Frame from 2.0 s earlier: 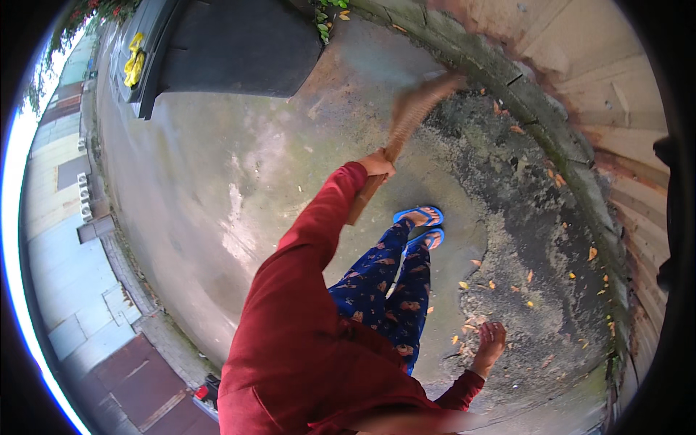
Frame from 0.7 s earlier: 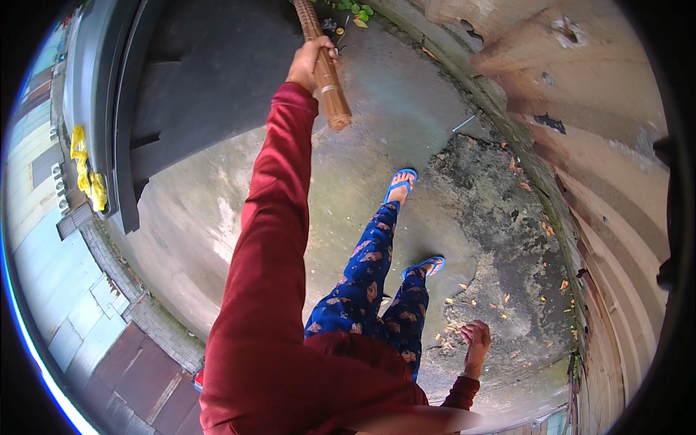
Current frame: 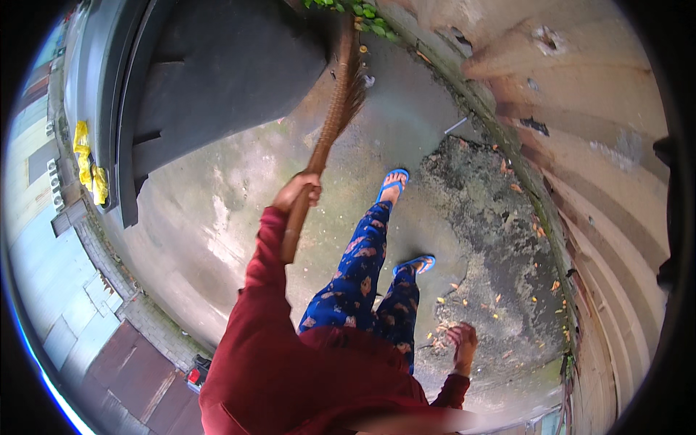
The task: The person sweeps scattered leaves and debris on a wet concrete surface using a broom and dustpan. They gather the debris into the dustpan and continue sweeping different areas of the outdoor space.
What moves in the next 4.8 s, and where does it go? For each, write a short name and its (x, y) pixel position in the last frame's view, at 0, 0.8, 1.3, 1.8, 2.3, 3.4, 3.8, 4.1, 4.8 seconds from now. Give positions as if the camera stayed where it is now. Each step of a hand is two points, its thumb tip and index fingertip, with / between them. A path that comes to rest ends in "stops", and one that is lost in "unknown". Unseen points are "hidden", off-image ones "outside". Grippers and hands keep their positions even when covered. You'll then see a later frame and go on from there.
brown stick broom: (331, 125) (323, 127) (324, 78) (293, 120) (336, 96) (289, 103) (322, 160) (304, 154) (349, 179)
left hand: (322, 180)/(323, 180) (322, 153)/(324, 160) (331, 104)/(325, 108) (272, 158)/(267, 155) (338, 117)/(329, 123) (283, 124)/(281, 129) (300, 206)/(296, 200) (288, 200)/(280, 176) (321, 210)/(318, 181)
right hand: (463, 328)/(461, 324) (464, 319)/(462, 315) (444, 324)/(442, 318) (445, 328)/(443, 323) (443, 332)/(440, 326) (442, 330)/(439, 326) (439, 323)/(436, 318) (435, 321)/(432, 316) (395, 349)/(393, 345)

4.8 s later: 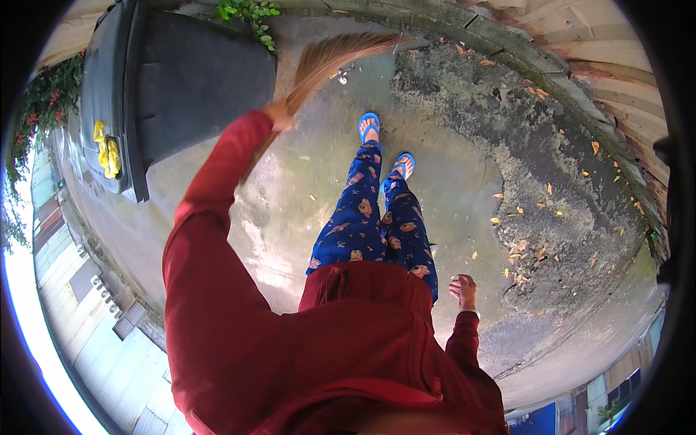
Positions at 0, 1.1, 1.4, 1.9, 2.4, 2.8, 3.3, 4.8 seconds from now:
brown stick broom: (301, 92) (268, 76) (267, 117) (265, 157) (278, 165) (249, 145) (279, 139) (263, 197)
long-handled dustpan: hidden (415, 261) (415, 261) (415, 261) (415, 262) (398, 249) (365, 184) (371, 176)
left hand: (290, 125)/(281, 109) (256, 110)/(255, 107) (247, 151)/(243, 130) (242, 196)/(241, 186) (252, 197)/(251, 189) (231, 185)/(230, 176) (269, 170)/(270, 154) (218, 240)/(227, 210)
right hand: (461, 277)/(458, 274) (387, 340)/(379, 333) (399, 337)/(391, 330) (408, 332)/(405, 330) (413, 332)/(408, 326) (391, 325)/(384, 324) (376, 262)/(374, 264) (369, 229)/(370, 231)

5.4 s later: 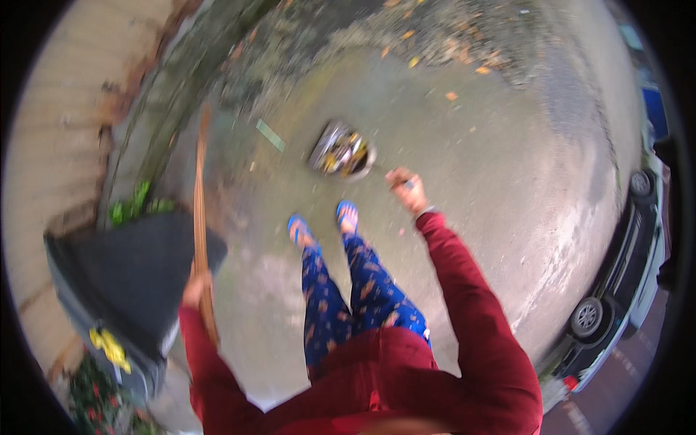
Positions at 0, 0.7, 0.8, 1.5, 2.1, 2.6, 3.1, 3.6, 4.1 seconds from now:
brown stick broom: (200, 223) (289, 225) (272, 211) (279, 235) (237, 277) (264, 160) (304, 151) (477, 47) (459, 44)
long-handled dustpan: (343, 152) (365, 152) (370, 153) (366, 153) (406, 174) (435, 194) (429, 200) (430, 189) (429, 187)
left hand: (210, 275)/(200, 259) (284, 296)/(272, 268) (283, 281)/(270, 259) (286, 309)/(280, 294) (227, 272)/(227, 280) (255, 163)/(270, 172) (300, 147)/(302, 152) (477, 42)/(480, 48) (462, 41)/(463, 46)
right hand: (387, 175)/(391, 181) (417, 176)/(421, 181) (417, 177)/(420, 181) (413, 163)/(413, 170) (457, 215)/(452, 221) (473, 239)/(460, 239) (472, 248)/(457, 250) (450, 235)/(433, 240) (488, 262)/(483, 264)

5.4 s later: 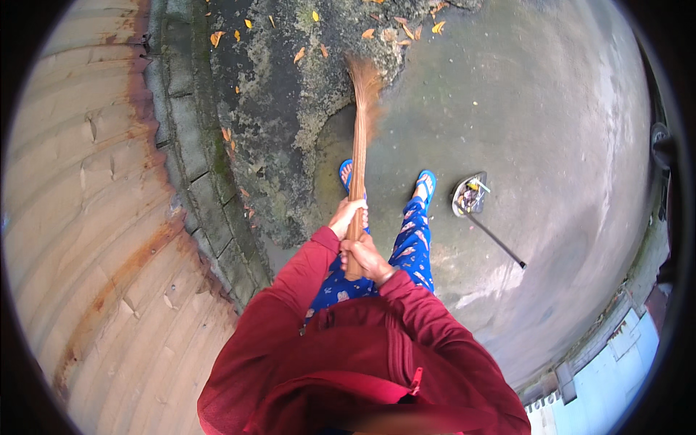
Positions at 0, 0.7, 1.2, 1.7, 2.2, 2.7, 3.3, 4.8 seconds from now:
brown stick broom: (359, 163) (393, 171) (400, 180) (391, 179) (381, 181) (457, 169) (393, 65) (439, 75)
left hand: (367, 204)/(364, 205) (399, 235)/(393, 235) (407, 227)/(404, 230) (402, 223)/(397, 225) (387, 216)/(383, 217) (448, 231)/(437, 219) (395, 101)/(391, 99) (450, 118)/(447, 121)
right hand: (344, 251)/(345, 246) (372, 279)/(376, 264) (387, 269)/(387, 258) (386, 262)/(386, 264) (370, 249)/(371, 251) (421, 265)/(424, 256) (389, 134)/(383, 124) (440, 140)/(439, 144)

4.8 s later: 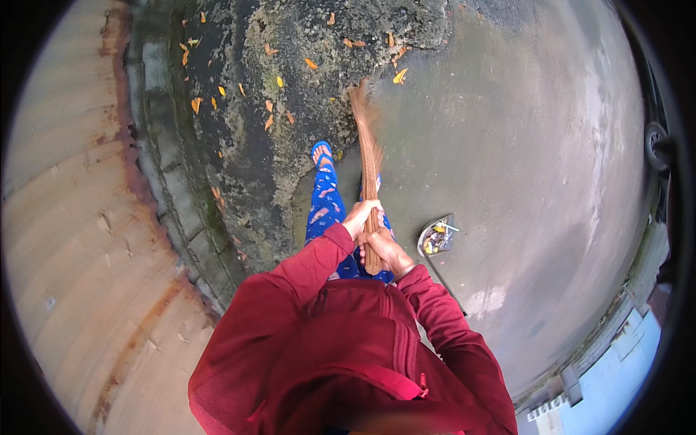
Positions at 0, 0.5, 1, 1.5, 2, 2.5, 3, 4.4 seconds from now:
brown stick broom: (369, 169) (351, 169) (391, 153) (381, 121) (357, 93) (338, 91) (350, 96) (419, 92)
left hand: (381, 205)/(379, 207) (355, 214)/(354, 215) (378, 202)/(375, 202) (388, 193)/(385, 196) (375, 156)/(361, 148) (356, 147)/(351, 146) (373, 152)/(372, 153) (430, 138)/(429, 144)
right hand: (359, 239)/(359, 241) (327, 238)/(328, 241) (338, 226)/(341, 223) (364, 231)/(367, 218) (361, 194)/(362, 191) (337, 180)/(337, 170) (349, 183)/(348, 179) (413, 167)/(413, 165)

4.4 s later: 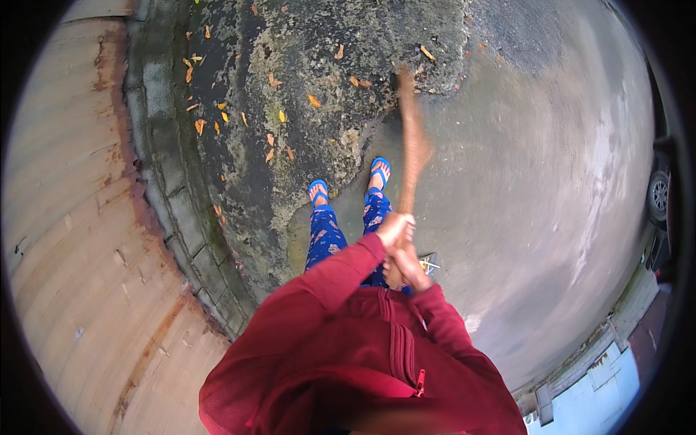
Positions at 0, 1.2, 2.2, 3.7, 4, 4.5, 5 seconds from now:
brown stick broom: (410, 174) (464, 136) (295, 136) (268, 192) (311, 242) (276, 177) (240, 164)
left hand: (412, 220)/(410, 224) (466, 178)/(462, 184) (347, 174)/(343, 173) (319, 182)/(321, 184) (336, 213)/(341, 212) (319, 145)/(327, 154) (292, 154)/(294, 155)
right hand: (388, 253)/(389, 250) (439, 197)/(437, 196) (352, 218)/(350, 208) (345, 216)/(348, 212) (340, 235)/(344, 232) (354, 170)/(353, 169) (310, 193)/(314, 193)

